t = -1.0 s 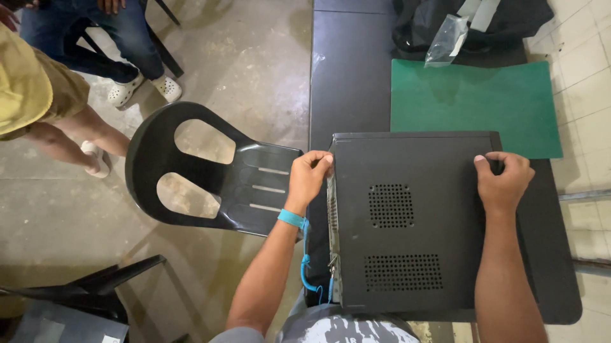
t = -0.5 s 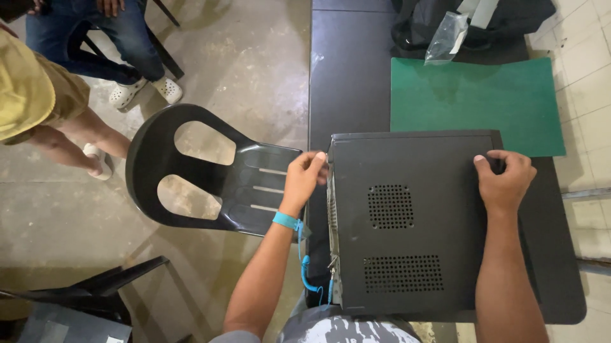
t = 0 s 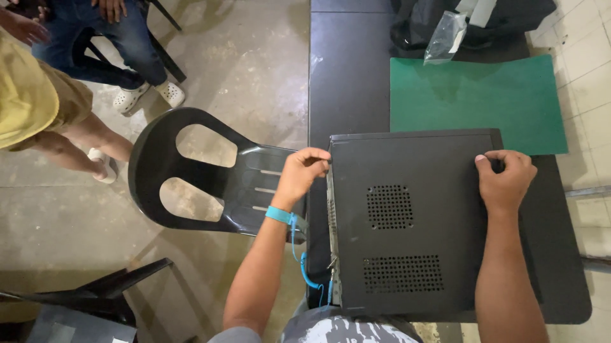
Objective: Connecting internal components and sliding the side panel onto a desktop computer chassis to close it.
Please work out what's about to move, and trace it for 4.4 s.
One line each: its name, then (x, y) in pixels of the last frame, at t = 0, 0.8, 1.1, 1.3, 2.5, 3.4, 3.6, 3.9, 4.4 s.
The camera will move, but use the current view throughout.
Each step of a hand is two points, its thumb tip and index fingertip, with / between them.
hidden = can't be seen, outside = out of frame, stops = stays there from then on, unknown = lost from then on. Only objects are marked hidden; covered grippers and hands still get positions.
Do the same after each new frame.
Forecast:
left hand: (327, 164)/(328, 159) (328, 166)/(328, 158) (326, 161)/(326, 166) (322, 152)/(324, 168) (329, 162)/(326, 169) (330, 162)/(331, 164) (331, 155)/(325, 173) (332, 159)/(325, 175) (324, 219)/(320, 232)

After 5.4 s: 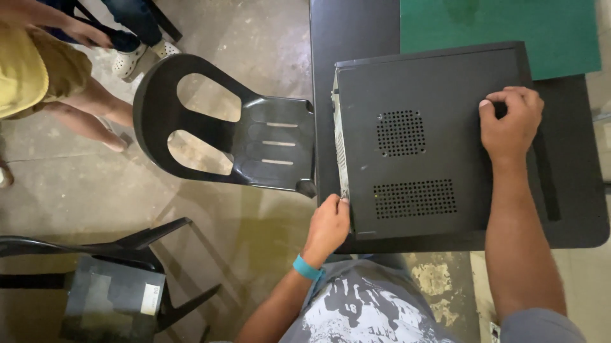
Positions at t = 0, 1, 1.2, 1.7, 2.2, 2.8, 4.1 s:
metal alligator clip with blue coiled cord: (344, 199) (328, 179) (371, 163) (606, 179) (543, 215) (568, 193) outside
left hand: (343, 200)/(337, 217) (325, 186)/(331, 198) (366, 171)/(376, 186) (609, 187)/(565, 192) outside (584, 125)/(569, 140) outside
right hand: (488, 101)/(489, 99) (483, 97)/(484, 98) (456, 145)/(446, 142) (579, 187)/(579, 174) (517, 199)/(530, 177) (561, 182)/(554, 179) (608, 134)/outside

